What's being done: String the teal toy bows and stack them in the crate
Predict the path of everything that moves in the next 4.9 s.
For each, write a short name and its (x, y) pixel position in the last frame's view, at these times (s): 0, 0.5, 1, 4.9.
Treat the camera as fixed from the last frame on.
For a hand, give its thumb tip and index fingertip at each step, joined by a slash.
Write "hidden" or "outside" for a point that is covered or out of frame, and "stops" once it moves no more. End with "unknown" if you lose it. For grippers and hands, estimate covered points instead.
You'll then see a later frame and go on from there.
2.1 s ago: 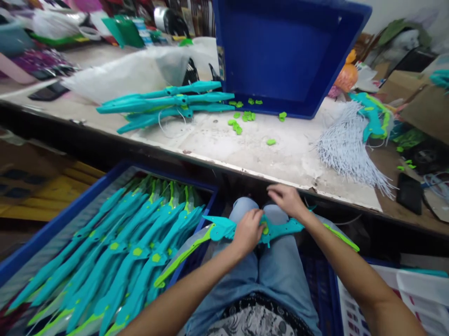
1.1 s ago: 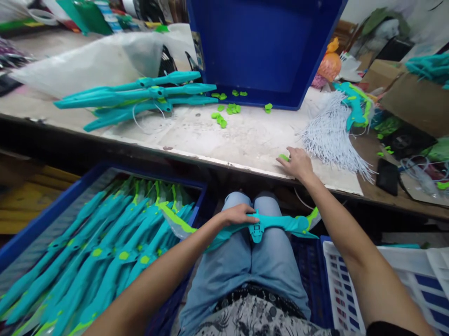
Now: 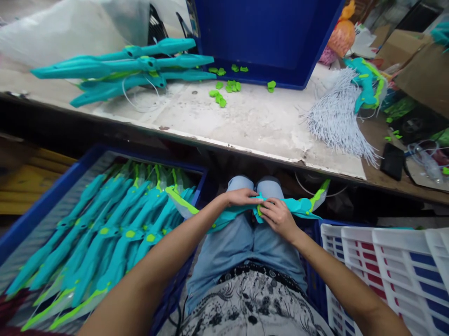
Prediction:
teal toy bow with green tips: (258, 207) (254, 204) (247, 201) hidden
white crate with striped lining: (393, 278) (393, 278) outside outside
left hand: (264, 203)/(258, 206) (264, 209)/(258, 205) (252, 216)/(262, 210) unknown
right hand: (261, 215)/(256, 211) (257, 216)/(261, 198) (435, 321)/outside outside

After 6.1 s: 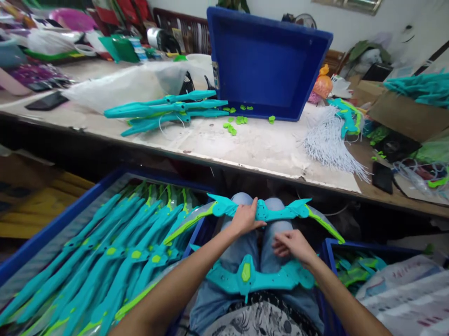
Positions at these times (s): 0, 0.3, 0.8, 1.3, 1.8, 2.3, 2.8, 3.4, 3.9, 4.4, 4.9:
teal toy bow with green tips: (261, 213) (262, 211) (260, 208) (270, 212) (273, 213) (269, 213) (270, 210) (268, 210) (273, 213) (269, 210) (271, 215)
small green plastic cap: hidden (232, 129) (245, 144) (274, 157) (275, 160) (273, 204) (273, 211) (271, 211) hidden hidden hidden
small green plastic cap: hidden hidden hidden hidden hidden (231, 128) (231, 128) (231, 128) (231, 128) (232, 126) (270, 159)
left hand: (265, 224)/(258, 198) (267, 225)/(261, 198) (266, 222)/(260, 198) (271, 220)/(267, 199) (271, 215)/(271, 207) (270, 203)/(272, 208) (275, 209)/(269, 209) (271, 208)/(270, 204) (272, 221)/(272, 214) (272, 215)/(267, 214) (276, 214)/(271, 213)
right hand: (275, 223)/(275, 231) (251, 157)/(248, 154) (248, 143)/(243, 142) (271, 161)/(269, 156) (271, 162)/(274, 163) (273, 211)/(268, 208) (270, 216)/(272, 200) (267, 216)/(268, 201) (268, 158)/(263, 157) (229, 131)/(227, 132) (271, 164)/(272, 163)

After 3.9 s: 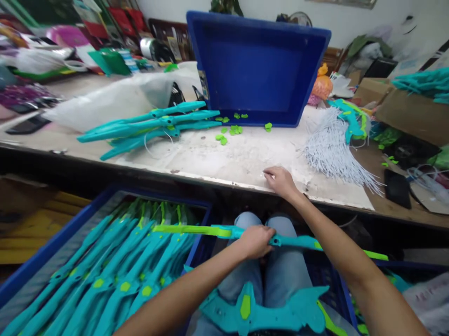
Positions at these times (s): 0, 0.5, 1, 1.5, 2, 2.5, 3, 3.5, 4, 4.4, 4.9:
teal toy bow with green tips: (274, 240) (270, 238) (273, 242) (273, 241) (273, 241) (272, 241) (262, 228) (261, 230) (260, 234) stops
small green plastic cap: (224, 141) (225, 139) (268, 176) (276, 238) (274, 249) (267, 236) (262, 225) (260, 228) (259, 231) stops
white bow string: hidden hidden hidden hidden hidden hidden hidden hidden (361, 251) (350, 247) (349, 243)
white bow string: hidden hidden hidden hidden hidden hidden hidden hidden (373, 250) (365, 243) (367, 246)
left hand: (273, 249)/(273, 238) (272, 241)/(268, 237) (277, 239)/(272, 236) (276, 232)/(268, 237) (277, 242)/(270, 238) (274, 247)/(272, 235) (248, 238)/(267, 238) (244, 239)/(264, 241) (253, 249)/(263, 245) (380, 293)/(365, 291) (379, 295)/(370, 296)
right hand: (265, 175)/(260, 173) (222, 144)/(221, 145) (270, 180)/(271, 179) (275, 244)/(272, 239) (273, 251)/(272, 244) (269, 254)/(273, 233) (355, 174)/(354, 175) unknown

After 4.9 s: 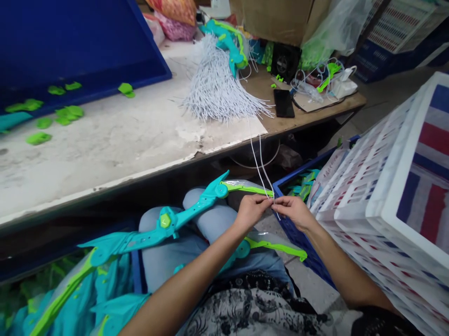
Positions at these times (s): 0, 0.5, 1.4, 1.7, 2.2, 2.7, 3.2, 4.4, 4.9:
teal toy bow with green tips: (235, 254) (235, 254) (235, 254) (235, 254) (235, 254) (235, 254) (235, 254) (185, 290) (191, 279)
white bow string: (260, 173) (264, 164) (253, 167) (254, 168) (185, 225) (193, 226) (203, 227) stops
white bow string: (264, 168) (265, 162) (260, 162) (254, 158) (253, 164) (282, 169) (298, 222) (226, 269) (202, 325)
left hand: (276, 199)/(276, 202) (260, 197)/(261, 203) (273, 198)/(271, 201) (269, 197)/(265, 202) unknown
right hand: (270, 207)/(270, 206) (279, 194)/(280, 196) (271, 197)/(269, 198) (271, 191)/(270, 192) (273, 186)/(274, 188) (294, 209)/(295, 208) (317, 262)/(315, 264) (301, 245)/(306, 224) (290, 234)/(290, 215)

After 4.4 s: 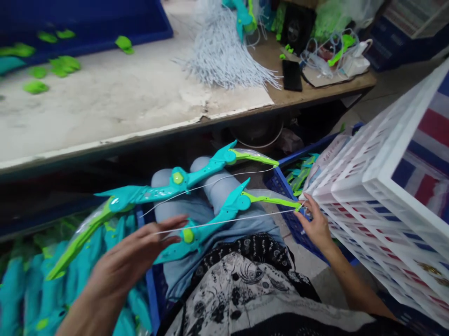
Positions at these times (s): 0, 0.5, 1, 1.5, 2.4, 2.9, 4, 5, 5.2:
teal toy bow with green tips: (189, 238) (195, 234) (204, 225) (197, 223) (203, 225) (168, 260) (137, 260) (140, 280) (31, 312)
white bow string: (228, 221) (228, 245) (199, 281) (190, 250) (179, 251) (179, 263) (46, 296) (169, 268) (174, 273)
left hand: (168, 237)/(163, 245) outside outside/(113, 331) outside outside outside outside outside outside
right hand: (297, 211)/(303, 194) (287, 201)/(288, 186) (164, 264)/(144, 261) (165, 243)/(160, 237) (172, 247)/(172, 232) (9, 307)/outside outside outside outside

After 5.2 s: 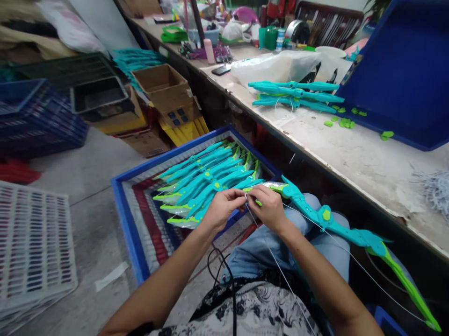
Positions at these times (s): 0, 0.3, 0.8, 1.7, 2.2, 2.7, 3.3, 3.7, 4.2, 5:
teal toy bow with green tips: (260, 203) (283, 234) (310, 281) stops
teal toy bow with green tips: (326, 218) (326, 218) (322, 220) (333, 221) (332, 224) (330, 228) (330, 227) (330, 228) (328, 232) (307, 220)
white bow string: (352, 256) (352, 256) (352, 256) (397, 271) (341, 249) (324, 232) (322, 231) (324, 231) (318, 235) (290, 218)
white bow string: (277, 263) (259, 270) (260, 277) (253, 261) stops
left hand: (251, 198)/(249, 198) (235, 217)/(236, 217) (235, 218)/(236, 215) (305, 198)/(300, 207) (291, 202)/(286, 206) (280, 168)/(281, 173) (278, 166)/(278, 172) (280, 165)/(279, 171) (278, 173)/(275, 172) (267, 182)/(271, 181)
right hand: (249, 194)/(246, 200) (238, 213)/(235, 217) (294, 208)/(297, 204) (312, 223)/(306, 206) (302, 210)/(299, 197) (311, 216)/(304, 204) (310, 216)/(304, 204) (310, 217)/(303, 204) (306, 216)/(302, 205) (283, 156)/(283, 159)

